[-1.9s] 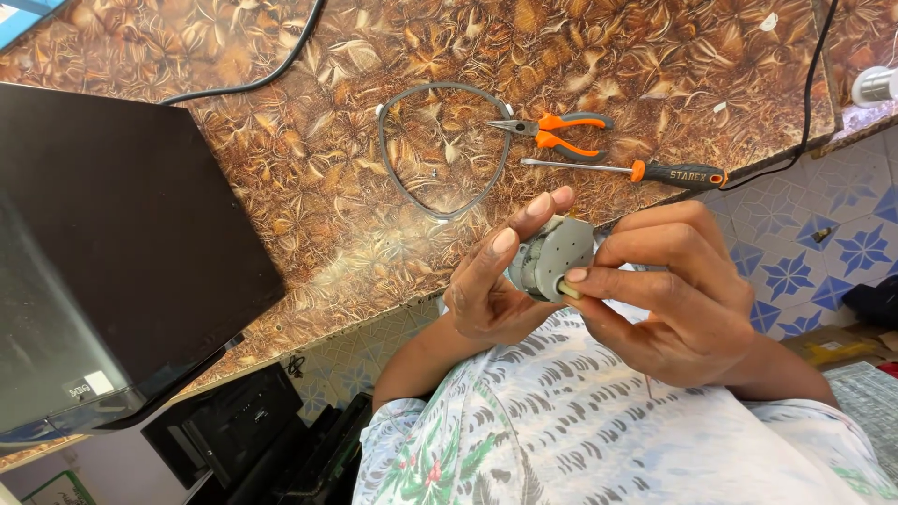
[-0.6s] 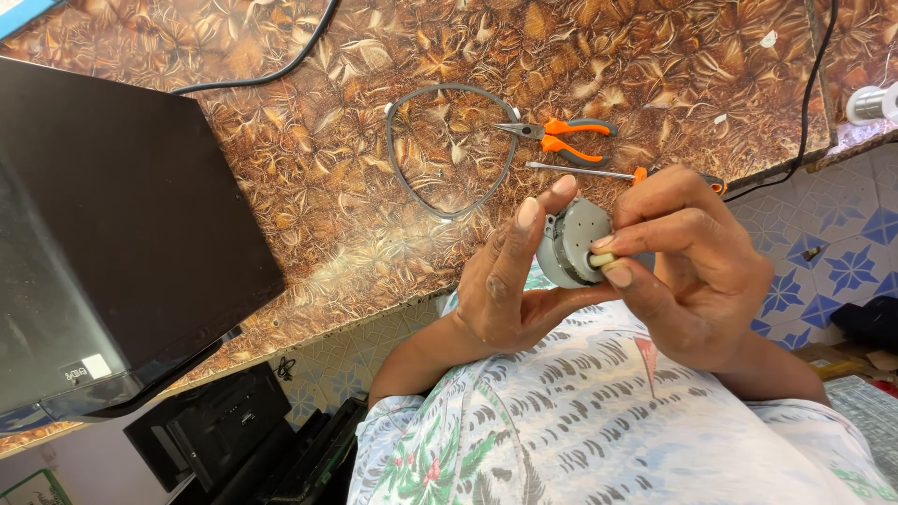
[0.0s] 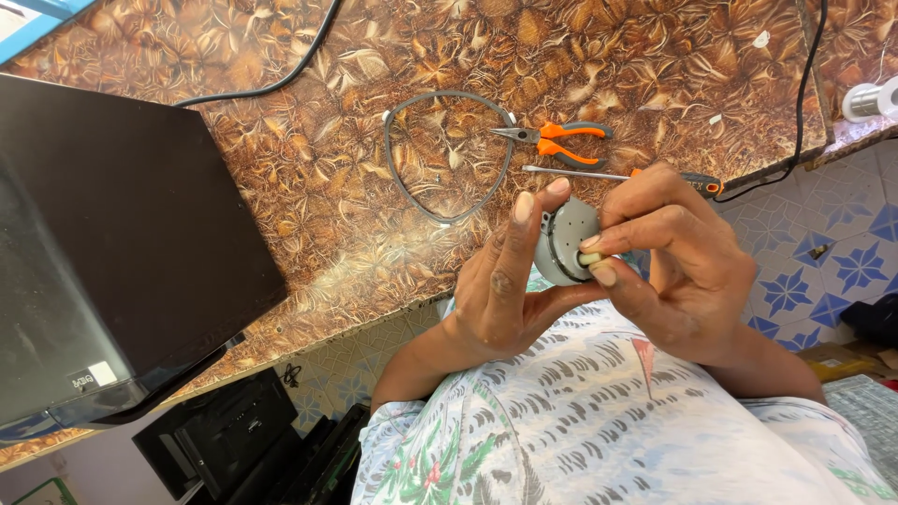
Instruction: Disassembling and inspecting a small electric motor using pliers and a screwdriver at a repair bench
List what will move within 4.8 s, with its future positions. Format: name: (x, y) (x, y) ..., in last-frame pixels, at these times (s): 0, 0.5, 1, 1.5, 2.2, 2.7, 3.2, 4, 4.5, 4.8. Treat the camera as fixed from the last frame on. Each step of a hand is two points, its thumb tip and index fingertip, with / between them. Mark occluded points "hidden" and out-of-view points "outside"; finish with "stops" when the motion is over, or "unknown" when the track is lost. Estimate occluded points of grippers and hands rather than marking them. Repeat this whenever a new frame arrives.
small round gray motor: (558, 248) (560, 252) (565, 254) (564, 256) (564, 257) (536, 258) (536, 259) (526, 256) (530, 254) (519, 263)
gray metal motor cover plate: (577, 236) (580, 243) (586, 244) (587, 247) (580, 244) (555, 250) (556, 252) (547, 238) (559, 240) (550, 232)
cream plastic gear with shaft: (589, 258) (593, 269) (599, 268) (597, 274) (585, 268) (554, 261) (550, 253) (543, 232) (556, 231) (521, 247)
left hand: (609, 285)/(521, 213) (602, 290)/(526, 219) (605, 292)/(532, 224) (601, 296)/(536, 229) (602, 298)/(550, 211) (570, 319)/(519, 178) (530, 299)/(523, 164) (489, 267)/(528, 174) (536, 307)/(534, 179) (521, 293)/(529, 183)
right hand: (602, 263)/(596, 247) (608, 279)/(597, 258) (616, 277)/(606, 262) (615, 284)/(601, 265) (592, 272)/(593, 247) (588, 296)/(565, 255) (579, 308)/(557, 247) (567, 277)/(553, 215) (585, 274)/(566, 210) (574, 271)/(554, 207)

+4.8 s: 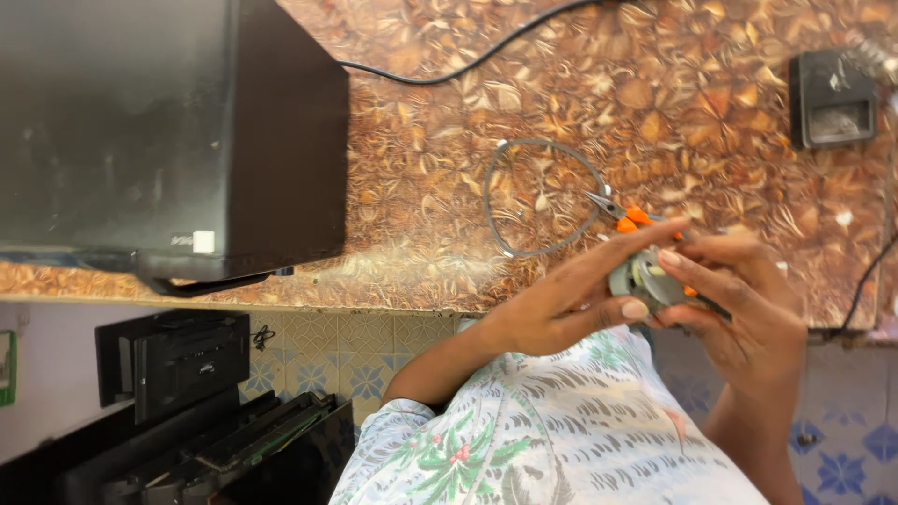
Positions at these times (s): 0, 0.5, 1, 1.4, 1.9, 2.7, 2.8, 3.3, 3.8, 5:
gray metal motor cover plate: (658, 276) (659, 269) (743, 186) (687, 182) (674, 188) stops
cream plastic gear with shaft: (650, 271) (644, 264) (641, 289) (623, 290) (632, 281) (650, 281) (650, 281) (651, 288) (670, 290) (719, 317)
left hand: (639, 306)/(675, 225) (649, 300)/(679, 214) (640, 313)/(687, 228) (628, 316)/(657, 216) (640, 316)/(660, 200) (651, 307)/(675, 209) (651, 309)/(674, 210) (650, 323)/(677, 216) (654, 322)/(676, 210) (653, 297)/(656, 198)
right hand: (668, 316)/(671, 257) (675, 299)/(683, 276) (772, 200)/(771, 201) (691, 194)/(700, 190) (684, 276)/(692, 237) (662, 301)/(655, 273) (661, 303)/(657, 274) (657, 296)/(660, 287) (684, 304)/(693, 289) (721, 336)/(726, 312)

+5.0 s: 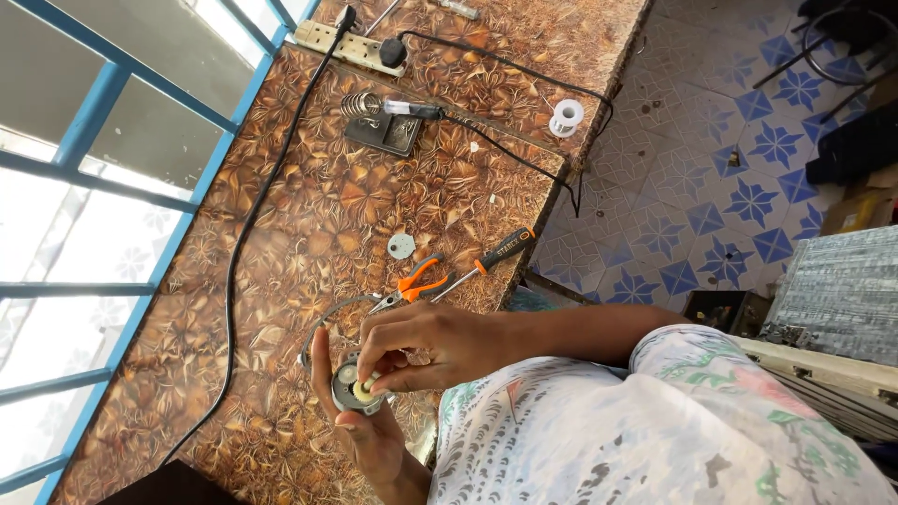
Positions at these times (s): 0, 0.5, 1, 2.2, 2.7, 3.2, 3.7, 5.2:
small round gray motor: (356, 386) (363, 389) (347, 399) (335, 403) (336, 392) (347, 369) (348, 367) (333, 423)
cream plastic gear with shaft: (363, 390) (359, 341) (345, 417) (340, 449) (350, 410) (362, 398) (364, 401) (422, 340)
left hand: (340, 419)/(318, 340) (341, 421)/(320, 336) (323, 435)/(307, 348) (308, 442)/(312, 355) (340, 411)/(301, 347) (379, 390)/(321, 336) (381, 389)/(329, 334) (365, 435)/(312, 383)
right hand: (380, 393)/(364, 382) (372, 352)/(370, 340) (369, 425)/(359, 408) (354, 453)/(349, 433) (360, 411)/(360, 399) (376, 401)/(372, 386) (377, 404)/(371, 392) (424, 346)/(426, 329)

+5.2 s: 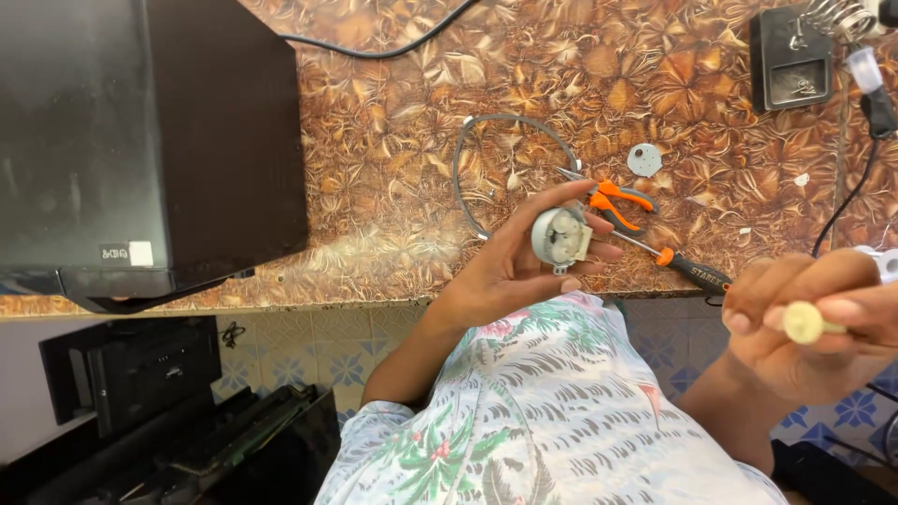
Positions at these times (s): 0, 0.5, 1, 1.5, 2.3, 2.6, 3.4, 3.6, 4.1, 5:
small round gray motor: (560, 238) (573, 240) (581, 238) (582, 240) (605, 263) (604, 269) (601, 285) (598, 279) (590, 259) (626, 266)
cream plastic gear with shaft: (804, 323) (584, 254) (593, 242) (592, 234) (608, 238) (605, 245) (615, 265) (620, 260) (588, 236) (603, 235)
left hand: (578, 284)/(586, 188) (596, 278)/(598, 193) (596, 273)/(605, 188) (613, 278)/(610, 183) (613, 294)/(637, 245) (624, 310)/(630, 256) (604, 331)/(628, 249) (604, 334)/(616, 250) (606, 308)/(597, 219) (614, 300)/(611, 206)
right hand: (835, 342)/(804, 315) (597, 260)/(608, 248) (597, 251)/(603, 242) (595, 241)/(601, 228) (615, 237)/(607, 219) (610, 242)/(604, 228) (626, 265)/(611, 247) (629, 263)/(615, 240) (703, 274)/(672, 236) (639, 320)/(666, 238)

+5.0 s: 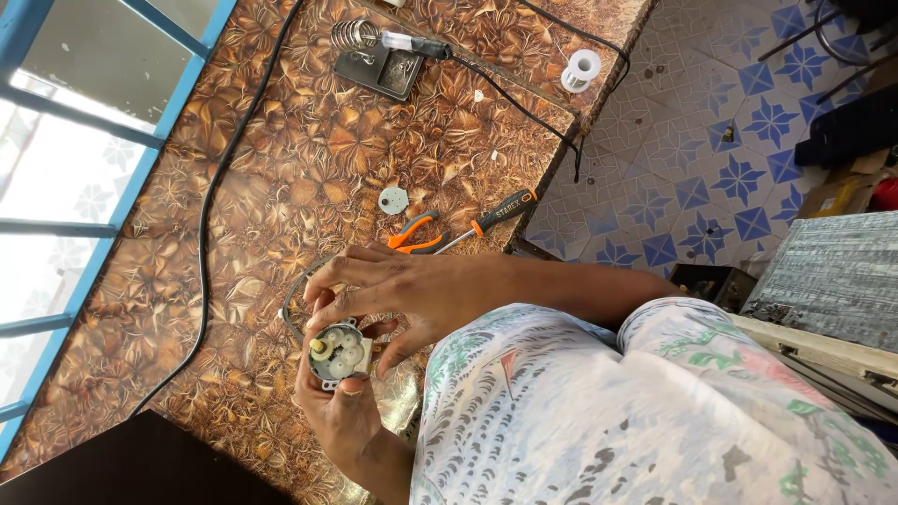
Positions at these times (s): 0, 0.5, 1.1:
small round gray motor: (340, 353) (346, 350) (358, 353)
cream plastic gear with shaft: (320, 346) (328, 343) (340, 346)
left hand: (351, 384)/(329, 308) (358, 381)/(324, 300) (337, 396)/(354, 324)
right hand: (375, 378)/(312, 332) (382, 382)/(314, 340) (383, 384)/(332, 347)

